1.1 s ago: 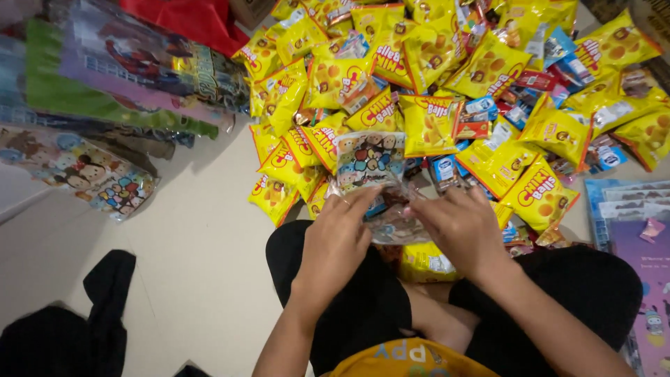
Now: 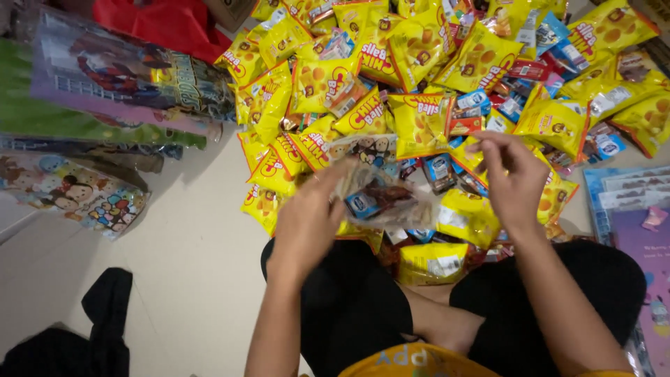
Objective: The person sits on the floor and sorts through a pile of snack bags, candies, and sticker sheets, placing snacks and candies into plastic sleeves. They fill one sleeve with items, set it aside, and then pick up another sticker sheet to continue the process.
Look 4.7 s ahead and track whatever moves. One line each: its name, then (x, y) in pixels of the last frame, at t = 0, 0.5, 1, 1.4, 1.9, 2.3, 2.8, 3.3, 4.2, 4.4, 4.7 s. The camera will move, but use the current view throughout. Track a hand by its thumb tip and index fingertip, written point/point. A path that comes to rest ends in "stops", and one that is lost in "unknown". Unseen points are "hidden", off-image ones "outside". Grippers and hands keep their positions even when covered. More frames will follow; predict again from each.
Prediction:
cartoon-printed plastic sleeve: (379, 186) (378, 196) (377, 201) (377, 201) (381, 207) (377, 203) (381, 192) (381, 181) (378, 189) (378, 192) (374, 203)
orange-red wafer bar: (466, 126) (456, 127) (458, 145) (498, 155) (449, 208) (393, 234) hidden hidden hidden hidden hidden
yellow Chiki Balls bag: (421, 124) (421, 124) (421, 124) (421, 124) (421, 124) (421, 124) (421, 124) (450, 87) (505, 107) stops
red cookie packet: hidden hidden hidden hidden hidden hidden hidden (420, 137) (448, 133) (463, 121) (464, 120)
left hand: (332, 206)/(356, 161) (349, 236)/(360, 193) (347, 241)/(359, 199) (344, 231)/(356, 188) (347, 231)/(361, 185) (344, 231)/(359, 186) (342, 219)/(353, 175) (342, 206)/(346, 166) (339, 205)/(347, 165) (337, 206)/(346, 164) (337, 211)/(347, 167)
right hand: (486, 140)/(479, 134) (463, 135)/(466, 115) (465, 158)/(468, 139) (507, 161)/(518, 152) (485, 221)/(482, 210) (445, 224)/(440, 190) (496, 130)/(492, 122) (441, 137)/(441, 112) (442, 136)/(454, 132) (471, 131)/(472, 133) (469, 119)/(474, 120)

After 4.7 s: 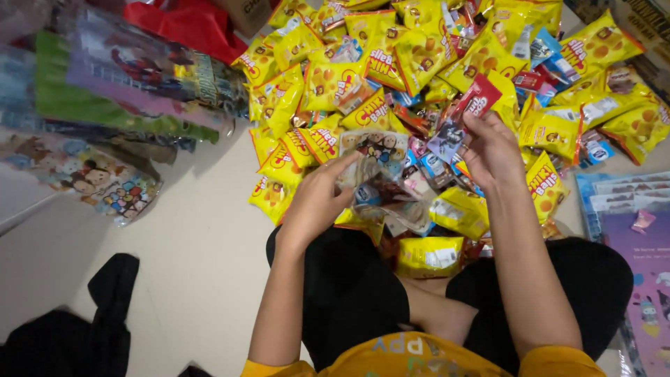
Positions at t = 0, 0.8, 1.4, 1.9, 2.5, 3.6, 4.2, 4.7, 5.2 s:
cartoon-printed plastic sleeve: (381, 184) (382, 184) (383, 178) (384, 180) (382, 181) (379, 171) (390, 178) (402, 169) (368, 103)
red cookie packet: (465, 117) (396, 165) (385, 182) hidden hidden hidden hidden hidden hidden
yellow Chiki Balls bag: (459, 212) (459, 212) (459, 212) (459, 212) (460, 213) (371, 189) (412, 191) hidden hidden
left hand: (347, 190)/(358, 152) (346, 192)/(361, 156) (350, 184)/(356, 173) (350, 196)/(350, 194) (350, 183)/(346, 190) (348, 188)/(352, 172) (364, 198)/(356, 198) (307, 135)/(317, 135) (260, 49)/(197, 11)
right hand: (469, 116)/(474, 118) (396, 169)/(406, 165) (436, 181)/(431, 181) (444, 190)/(442, 187) (491, 233)/(472, 208) (386, 201)/(385, 178) (439, 216)/(430, 178) (503, 96)/(492, 68) outside

